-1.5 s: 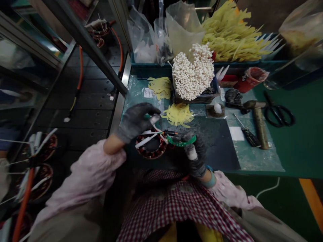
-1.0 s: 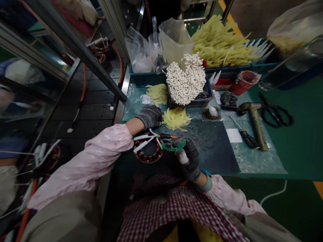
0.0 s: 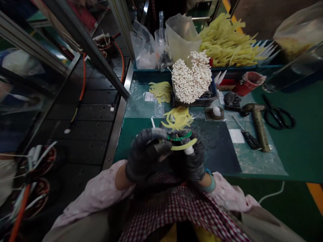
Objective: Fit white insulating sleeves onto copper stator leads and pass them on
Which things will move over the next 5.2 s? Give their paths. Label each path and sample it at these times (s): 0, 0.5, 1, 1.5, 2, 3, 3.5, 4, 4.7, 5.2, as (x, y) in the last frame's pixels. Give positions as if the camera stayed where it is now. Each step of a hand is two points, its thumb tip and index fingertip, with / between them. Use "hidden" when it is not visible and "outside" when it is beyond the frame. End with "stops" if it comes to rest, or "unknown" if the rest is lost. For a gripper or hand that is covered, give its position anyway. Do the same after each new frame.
copper stator with white sleeves and orange cable: (153, 141) (153, 139) (150, 146) (149, 147) (150, 154) (158, 153) (158, 153) (159, 152) (165, 149) (157, 150)
yellow curved insulating strip: (184, 146) (180, 142) (165, 150) hidden hidden hidden hidden hidden hidden hidden
left hand: (168, 147)/(171, 148) (167, 146)/(168, 146) (153, 148)/(145, 125) (153, 145)/(148, 136) (148, 159)/(141, 145) (157, 166)/(147, 145) (155, 168)/(147, 146) (164, 165)/(153, 142) (162, 162)/(158, 138) (164, 158)/(156, 138)
right hand: (183, 138)/(175, 133) (178, 142)/(174, 139) (167, 153)/(160, 148) (148, 158)/(144, 154) (151, 166)/(145, 164) (160, 164)/(161, 144) (161, 159)/(163, 140) (167, 156)/(162, 141) (170, 157)/(165, 150) (194, 151)/(190, 144)

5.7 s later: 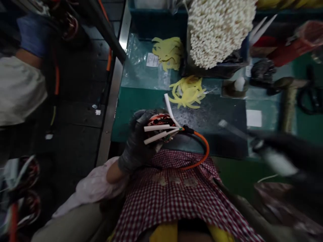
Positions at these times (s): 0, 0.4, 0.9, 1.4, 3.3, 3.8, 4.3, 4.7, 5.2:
copper stator with white sleeves and orange cable: (159, 128) (158, 130) (158, 129) (161, 133) (154, 123) (154, 119) (156, 120) stops
green curved circuit board: hidden hidden hidden hidden (161, 132) (161, 129) (162, 126) (162, 124) (161, 126)
black-handled screwdriver: (218, 135) (178, 147) (176, 146) hidden (232, 127) hidden hidden hidden hidden
left hand: (166, 138)/(155, 115) (165, 141)/(152, 117) (166, 143)/(151, 117) (167, 147)/(152, 122) (160, 132)/(149, 108) (149, 130)/(160, 127) (159, 128)/(160, 128) (159, 130)/(160, 128) (159, 129)/(161, 123)

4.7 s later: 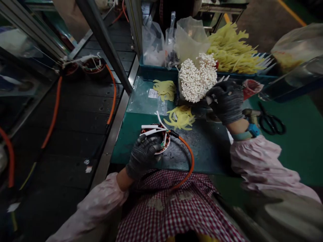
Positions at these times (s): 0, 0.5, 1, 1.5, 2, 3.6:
thin white tie: hidden hidden (174, 152) (169, 158) (157, 136) hidden
right hand: (208, 97)/(207, 93) (202, 99)/(204, 96) (192, 140)/(195, 141) (186, 180)/(178, 184) (160, 142)/(158, 141) (159, 133)/(157, 125)

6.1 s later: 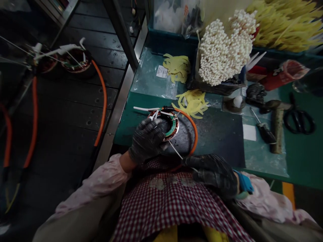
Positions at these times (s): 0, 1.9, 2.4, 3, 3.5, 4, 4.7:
copper stator with white sleeves and orange cable: (166, 125) (164, 129) (164, 126) (165, 123) (167, 138) (171, 137) (193, 130)
small white glue bottle: (238, 101) (238, 101) (234, 110) (229, 120) (177, 152) (181, 151) (205, 140)
thin white tie: (176, 150) (167, 135) hidden hidden (174, 163) (175, 162) (188, 154)
left hand: (167, 141)/(168, 130) (168, 139)/(169, 138) unknown
right hand: (196, 181)/(179, 177) (166, 123)/(160, 123) unknown

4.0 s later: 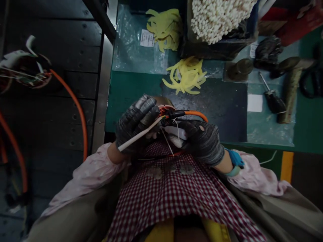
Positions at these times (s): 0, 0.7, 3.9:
copper stator with white sleeves and orange cable: (160, 117) (185, 106) (43, 68)
small white glue bottle: (175, 132) (199, 116) (259, 59)
thin white tie: (168, 143) (182, 133) hidden
left hand: (158, 127)/(160, 108) (193, 92)/(183, 88) unknown
right hand: (169, 135)/(170, 123) (189, 118)/(190, 105) (79, 104)/(100, 111)

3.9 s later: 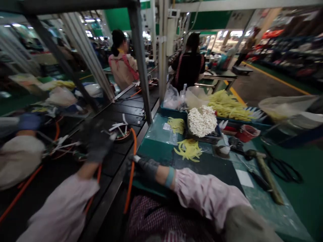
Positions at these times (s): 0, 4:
right hand: (125, 154)/(130, 161) (211, 152)/(207, 150)

